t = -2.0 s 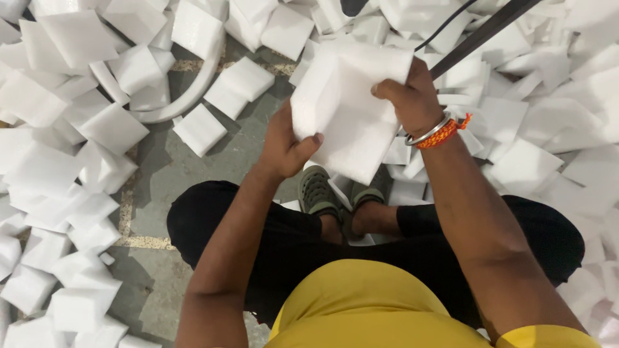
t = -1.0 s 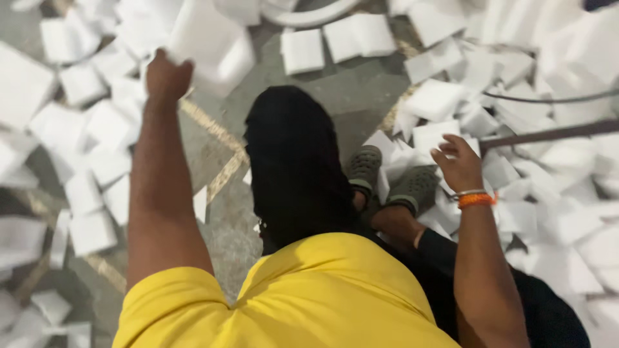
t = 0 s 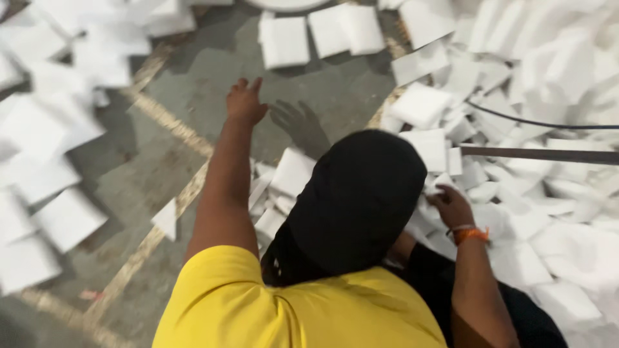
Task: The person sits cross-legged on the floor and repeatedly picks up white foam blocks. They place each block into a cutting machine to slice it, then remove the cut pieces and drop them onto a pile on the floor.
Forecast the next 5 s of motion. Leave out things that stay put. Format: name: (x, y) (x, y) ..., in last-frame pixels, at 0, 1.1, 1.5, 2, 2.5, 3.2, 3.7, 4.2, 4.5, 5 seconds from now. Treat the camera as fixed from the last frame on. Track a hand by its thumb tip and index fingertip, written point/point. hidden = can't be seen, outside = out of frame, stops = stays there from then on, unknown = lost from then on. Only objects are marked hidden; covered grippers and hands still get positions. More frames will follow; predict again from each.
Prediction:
flat white foam square: (294, 172) (287, 118) (303, 119) (340, 145) (393, 105) (424, 165) (422, 163) (427, 163) (436, 163) (447, 155)
L-shaped white foam piece: hidden hidden hidden hidden hidden hidden hidden (563, 227) (478, 216) (459, 222)
small white foam angle block: hidden hidden hidden hidden (498, 248) (420, 182) stops
left hand: (263, 105)/(256, 76) (285, 132)/(281, 119) (317, 134)/(312, 115) (338, 138)/(336, 107) (371, 103)/(365, 63) (410, 159)/(406, 134) (407, 159)/(404, 135) (413, 159)/(416, 129) (426, 156)/(429, 126) (439, 147)/(438, 122)
right hand: (431, 196)/(436, 187) (389, 209)/(386, 222) (390, 215)/(399, 224) (519, 242)/(520, 249) (540, 261)/(550, 257) (547, 262)/(553, 265) (550, 260)/(548, 263) (584, 262)/(590, 252) (509, 220)/(513, 197) (469, 216)/(501, 225)

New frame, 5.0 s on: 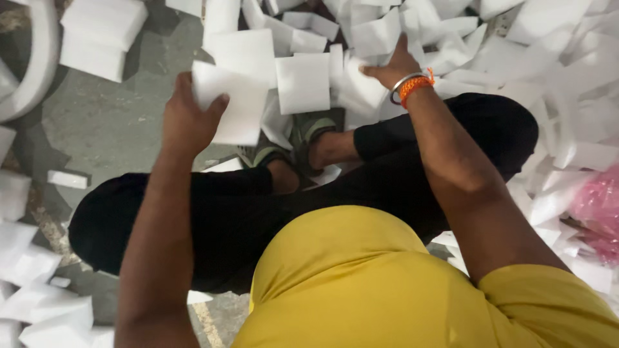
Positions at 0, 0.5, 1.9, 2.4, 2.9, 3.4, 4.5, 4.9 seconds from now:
flat white foam square: (230, 104) (223, 88) (236, 110) (236, 106) (201, 50) outside (168, 49) (179, 41)
L-shaped white foam piece: (366, 82) (357, 105) (293, 79) (286, 89) (250, 21) outside (211, 20) (224, 7)
left hand: (224, 98)/(198, 76) (209, 93)/(183, 77) (247, 118)/(206, 66) (254, 109)/(204, 54) (184, 32)/(196, 5) outside (134, 20)/outside (219, 92)/outside
right hand: (363, 72)/(408, 35) (364, 128)/(364, 97) (305, 85)/(317, 23) (300, 92)/(313, 31) outside outside outside outside

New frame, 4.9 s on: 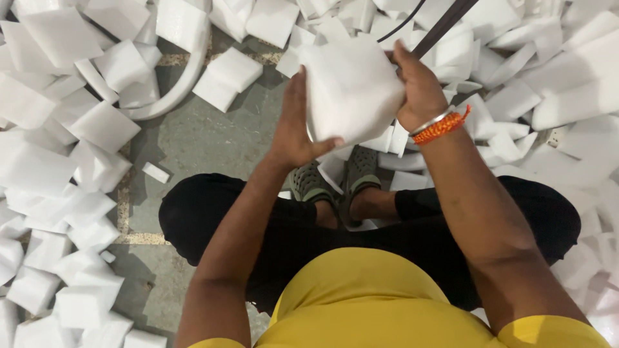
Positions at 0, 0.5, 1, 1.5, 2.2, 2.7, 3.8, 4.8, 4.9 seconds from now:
flat white foam square: (321, 102) (318, 71) (312, 1) (322, 23) (323, 82) (312, 114) (317, 12) (279, 100) (276, 104)
L-shaped white foam piece: (360, 89) (360, 68) (360, 2) (368, 10) (361, 80) (354, 107) (372, 9) (322, 98) (319, 100)
left hand: (339, 139)/(297, 69) (318, 78)/(301, 49) (292, 3)/outside (305, 25)/outside (327, 110)/(308, 56) (310, 107)/(314, 92) outside (298, 120)/(277, 90) (292, 124)/(265, 95)
right hand: (400, 48)/(377, 56) (372, 68)/(384, 34) outside (382, 7)/outside (370, 85)/(384, 47) (390, 86)/(402, 43) outside (330, 74)/(335, 51) (325, 79)/(332, 52)

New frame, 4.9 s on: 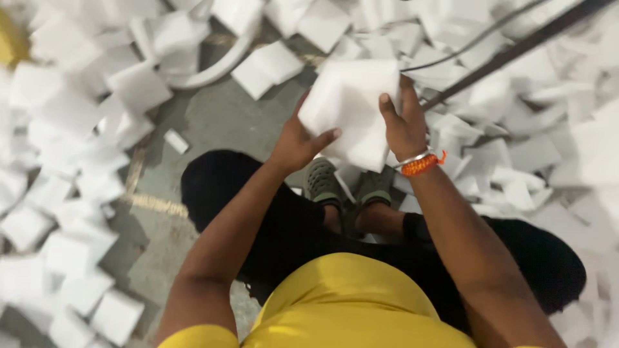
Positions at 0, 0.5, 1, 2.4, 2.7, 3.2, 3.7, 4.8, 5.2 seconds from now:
flat white foam square: (322, 104) (117, 195) hidden hidden hidden hidden hidden hidden hidden
L-shaped white foam piece: (366, 111) (140, 178) hidden hidden hidden hidden hidden hidden hidden
flat white foam square: (370, 142) (370, 142) (370, 142) (395, 158) (397, 162) (383, 133) (369, 122) (373, 138) (373, 133)
L-shaped white foam piece: hidden hidden hidden (510, 108) (510, 119) (525, 127) (422, 144) (418, 144) (420, 139)
left hand: (334, 127)/(312, 93) (95, 202)/(82, 212) (214, 113)/(198, 89) (396, 156)/(390, 123) (399, 158)/(393, 124) (382, 129)/(365, 102) (366, 125)/(347, 101) (386, 146)/(367, 104) (387, 141)/(367, 97)
right hand: (379, 92)/(390, 67) (386, 131)/(386, 126) (413, 149)/(413, 147) (486, 138)/(489, 127) (482, 149)/(490, 139) (533, 133)/(551, 129) (448, 147)/(465, 122) (438, 140)/(455, 120) (443, 134)/(455, 114)

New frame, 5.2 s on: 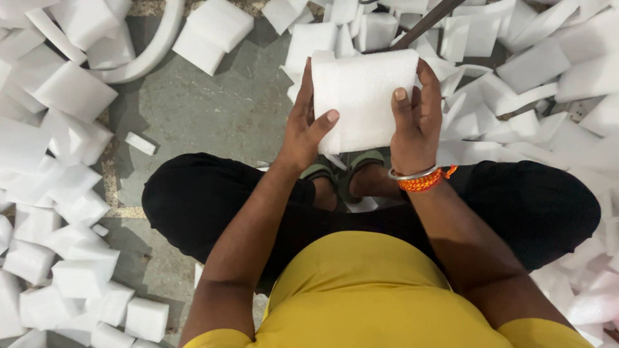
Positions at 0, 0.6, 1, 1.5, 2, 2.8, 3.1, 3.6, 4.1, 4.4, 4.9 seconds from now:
flat white foam square: (325, 104) outside outside outside (308, 64) (303, 47) outside outside outside (305, 13) (302, 69)
L-shaped white foam piece: (377, 100) outside outside outside (350, 56) (350, 41) outside outside outside (350, 7) (341, 48)
left hand: (340, 113)/(308, 61) outside outside outside (317, 80)/(291, 16) (308, 57)/(290, 19) (295, 3)/outside outside (300, 17)/outside (341, 68)/outside (332, 116)/(280, 36)
right hand: (400, 90)/(412, 59) outside outside outside (374, 26)/(369, 11) (365, 51)/(387, 5) (367, 5)/outside outside outside (366, 21)/outside (376, 39)/(370, 15)

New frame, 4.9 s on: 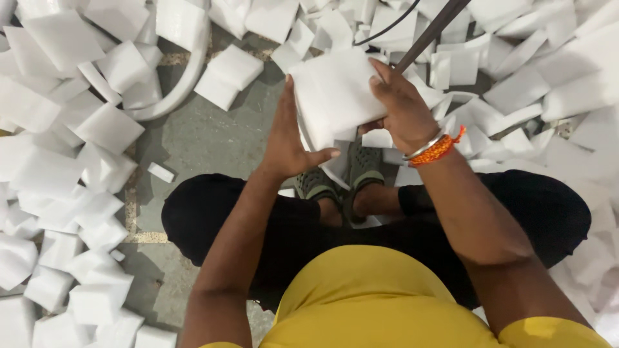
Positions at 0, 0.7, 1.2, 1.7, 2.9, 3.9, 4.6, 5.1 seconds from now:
flat white foam square: (309, 111) (307, 81) (285, 0) outside (64, 256) hidden hidden hidden
L-shaped white foam piece: (343, 92) (355, 76) (347, 9) (353, 4) (94, 247) hidden hidden hidden
flat white foam square: (339, 111) (339, 111) (339, 111) (339, 111) (339, 111) (339, 111) (369, 120) (306, 139)
left hand: (338, 152)/(289, 84) (322, 102)/(297, 49) (281, 9)/outside outside (57, 245)/(52, 251) (349, 130)/(341, 91) (366, 131)/(346, 94) (317, 127)/(307, 111)
right hand: (375, 84)/(369, 63) (389, 46)/(380, 47) outside outside (396, 80)/(392, 85) (372, 170)/(374, 156) (373, 129)/(390, 114) (426, 96)/(438, 92)

